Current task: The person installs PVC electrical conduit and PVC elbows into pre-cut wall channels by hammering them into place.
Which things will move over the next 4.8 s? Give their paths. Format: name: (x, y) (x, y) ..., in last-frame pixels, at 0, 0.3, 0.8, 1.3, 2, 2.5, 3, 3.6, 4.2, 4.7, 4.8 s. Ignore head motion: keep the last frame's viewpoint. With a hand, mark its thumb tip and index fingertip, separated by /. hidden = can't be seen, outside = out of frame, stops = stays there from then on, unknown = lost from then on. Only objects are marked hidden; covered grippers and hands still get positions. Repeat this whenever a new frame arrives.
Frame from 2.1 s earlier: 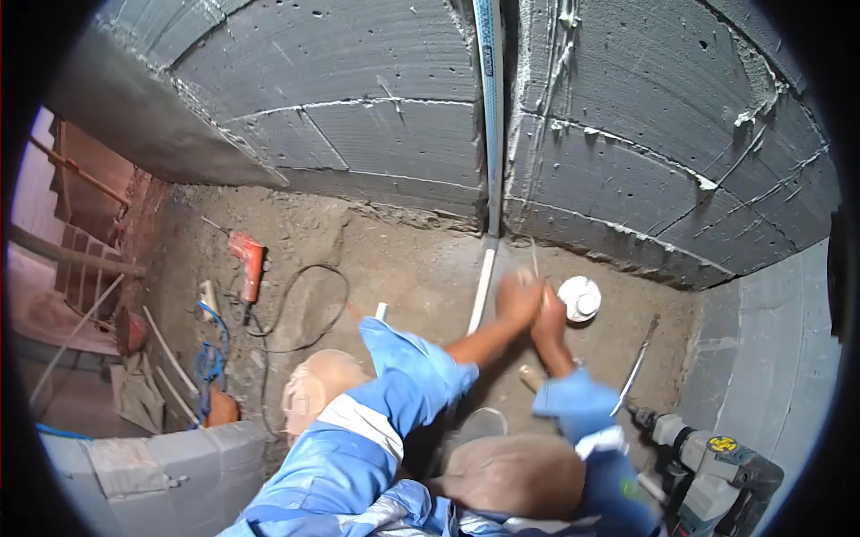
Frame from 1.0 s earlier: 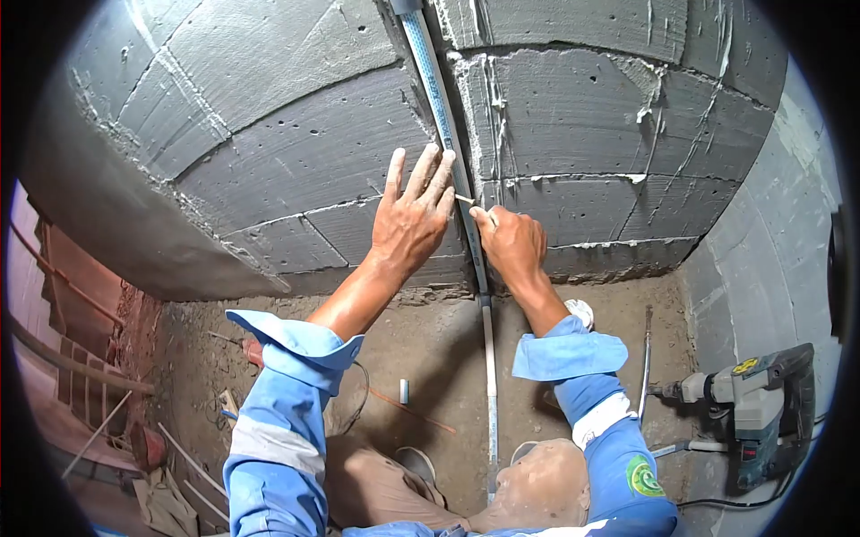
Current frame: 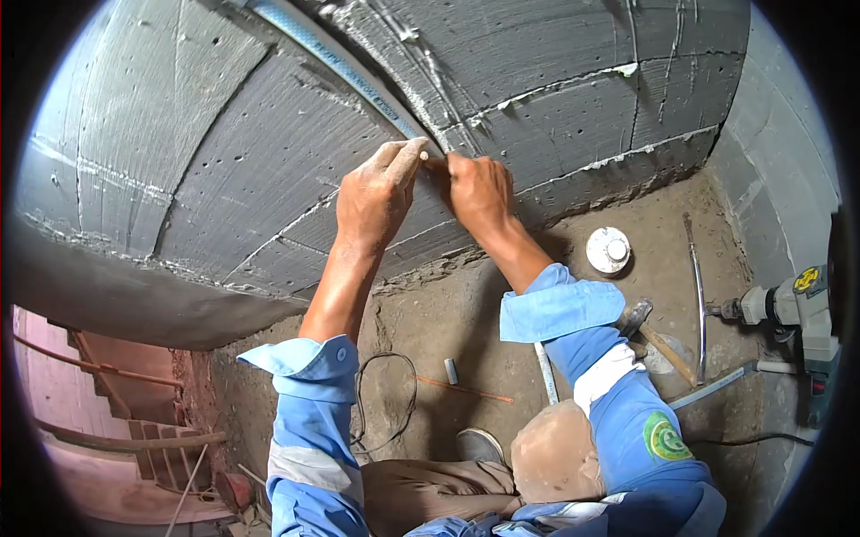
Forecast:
small sledgehammer with wooden handle: (645, 329) (645, 329) (645, 329) (645, 329) (641, 325) (674, 295) (577, 150) (563, 222) (605, 158) (581, 152) (555, 150)
thin pale fixing peg: (426, 157) (431, 158) (447, 145) (420, 125) (463, 133) (463, 132) (449, 128) (448, 156) (448, 132) stops
left hand: (419, 160)/(423, 143) (421, 163)/(427, 143) (427, 163)/(440, 133) (413, 148)/(423, 134) (433, 150)/(434, 146) (432, 152)/(436, 144) (436, 143)/(432, 131) (434, 156)/(440, 143) (435, 141)/(434, 131) (428, 153)/(437, 135) (428, 153)/(438, 136)
right hand: (439, 162)/(447, 171) (435, 163)/(444, 171) (439, 170)/(443, 176) (471, 257)/(480, 263) (647, 343)/(658, 326) (665, 315)/(665, 318) (581, 170)/(541, 189) (548, 244)/(522, 259) (603, 175)/(554, 183) (573, 164)/(529, 179) (546, 158)/(509, 183)

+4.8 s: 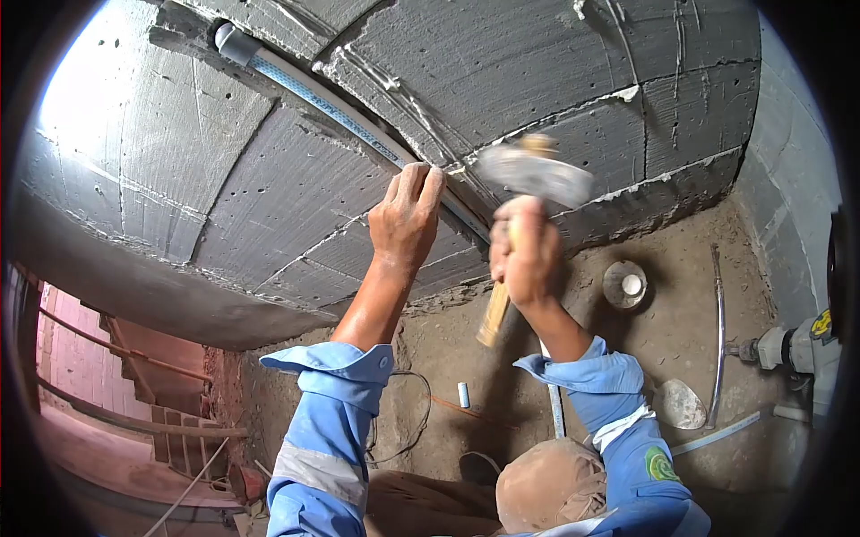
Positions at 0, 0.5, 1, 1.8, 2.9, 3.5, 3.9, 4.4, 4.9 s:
small sledgehammer with wooden handle: (531, 191) (508, 191) (507, 189) (520, 193) (501, 173) (560, 155) (560, 163) (488, 177) (498, 181)
left hand: (429, 190)/(436, 174) (430, 189)/(436, 174) (434, 186)/(397, 141) (425, 184)/(402, 149) (421, 182)/(404, 152) unknown
right hand: (533, 196)/(500, 221) (519, 193)/(491, 224) (517, 194)/(492, 226) (520, 204)/(490, 228) (505, 177)/(492, 211) (543, 171)/(508, 195) (542, 177)/(510, 202) (501, 187)/(486, 214) (494, 193)/(487, 224)

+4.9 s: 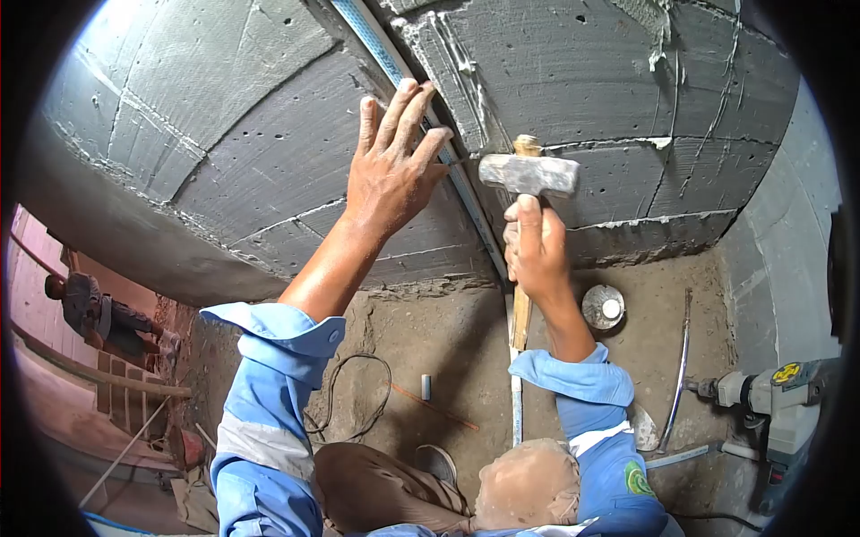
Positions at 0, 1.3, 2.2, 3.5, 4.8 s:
small sledgehammer with wooden handle: (528, 188) (576, 356) (553, 171) (511, 186) (507, 178)
left hand: (443, 169)/(444, 137) (427, 135)/(384, 33) (430, 135)/(387, 48) (430, 132)/(392, 45) (430, 134)/(394, 46)
right hand: (527, 199)/(508, 225) (579, 362)/(567, 373) (546, 201)/(542, 215) (510, 214)/(512, 219) (495, 200)/(504, 217)

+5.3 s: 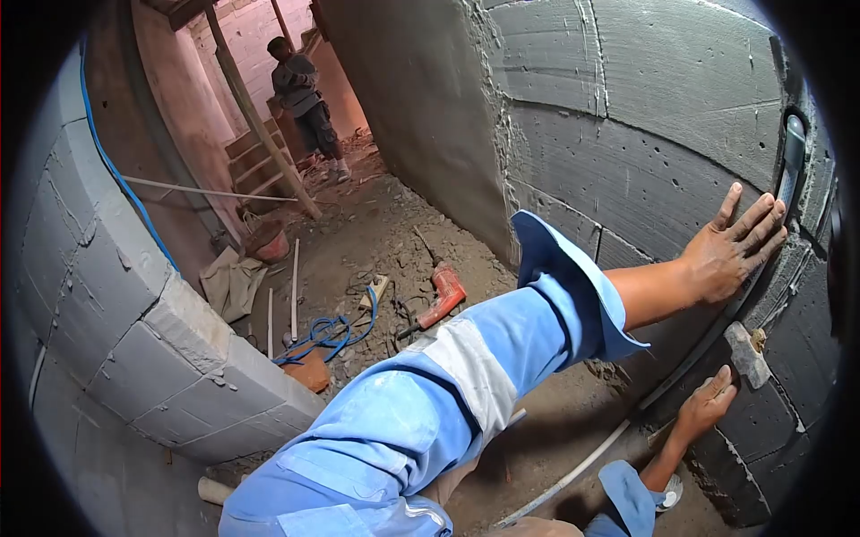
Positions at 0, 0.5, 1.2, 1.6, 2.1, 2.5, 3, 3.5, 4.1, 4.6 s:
small sledgehammer with wooden handle: (743, 358) (745, 360) (743, 387) (723, 391) (579, 457) (563, 466) (562, 467) (562, 467) (600, 457) (751, 379)
right hand: (723, 368)/(712, 381) (725, 373)/(713, 381) (721, 384)/(717, 385) (702, 399)/(693, 401) (568, 465)/(573, 460) (550, 487)/(552, 483) (541, 486)/(539, 482) (544, 479)/(541, 478) (594, 467)/(585, 472) (727, 391)/(713, 402)

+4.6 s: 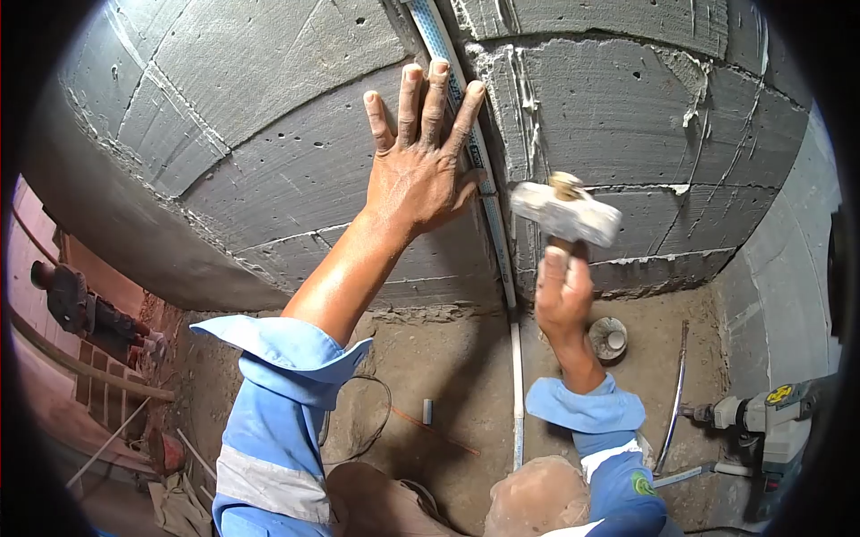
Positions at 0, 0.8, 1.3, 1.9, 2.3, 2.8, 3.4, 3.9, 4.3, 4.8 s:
small sledgehammer with wooden handle: (566, 220) (532, 326) (480, 442) (482, 431) (481, 465) stops
orange glue can with white lid: (607, 338) (607, 338) (607, 338) (607, 338) (607, 338) (607, 338) (607, 338) (607, 338) (607, 338) (592, 347)
left hand: (482, 181)/(480, 90) (484, 190)/(479, 89) (464, 214)/(471, 101) (84, 274)/(35, 261) (199, 354)/(141, 238) (426, 422)/(392, 407) (495, 433)/(485, 396) (503, 481)/(500, 473) outside (549, 490)/(531, 458)
right hand: (551, 250)/(550, 268) (521, 351)/(525, 351) (473, 452)/(477, 446) (485, 453)/(492, 444) (490, 402)/(488, 364) (397, 323)/(433, 305) (384, 320)/(411, 307) (445, 310)/(464, 322) (522, 313)/(535, 304) (578, 358)/(602, 318)

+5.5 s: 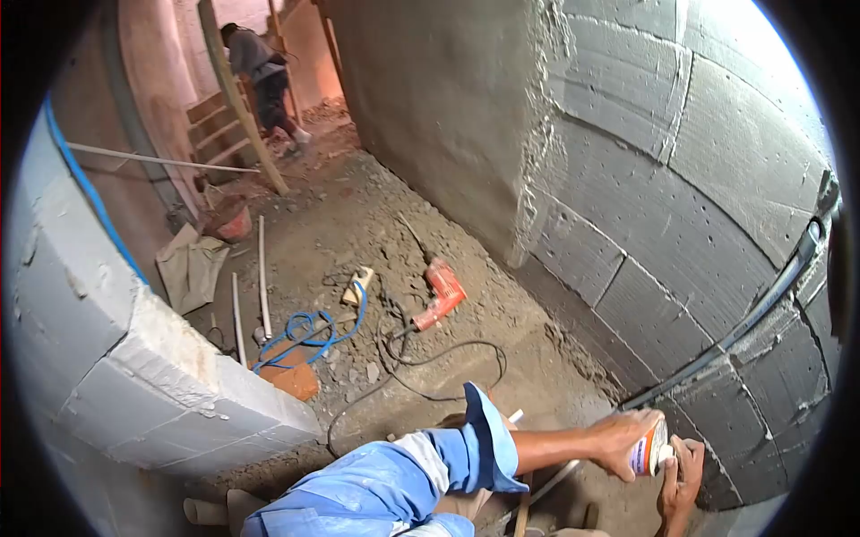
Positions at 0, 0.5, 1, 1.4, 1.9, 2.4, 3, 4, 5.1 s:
orange glue can with white lid: (649, 447) (638, 421) (632, 422) (624, 402) (409, 284) (323, 233) (327, 226) stops
red corded electric drill: (445, 290) (445, 290) (445, 290) (445, 290) (445, 290) (445, 290) (445, 290) (430, 226) (400, 196)
left hand: (626, 473)/(659, 411) (634, 463)/(667, 401) (633, 458)/(668, 393) (628, 438)/(657, 371) (417, 297)/(392, 268) (380, 301)/(354, 285) (434, 358)/(425, 346) (431, 265)/(430, 268) (450, 330)/(449, 334)
right hand: (671, 458)/(678, 439) (690, 436)/(680, 441) (682, 428)/(680, 440) (681, 409)/(675, 414) (604, 449)/(614, 439) (595, 429)/(606, 424) (586, 437)/(595, 430) (599, 436)/(608, 435) (571, 440)/(583, 430)

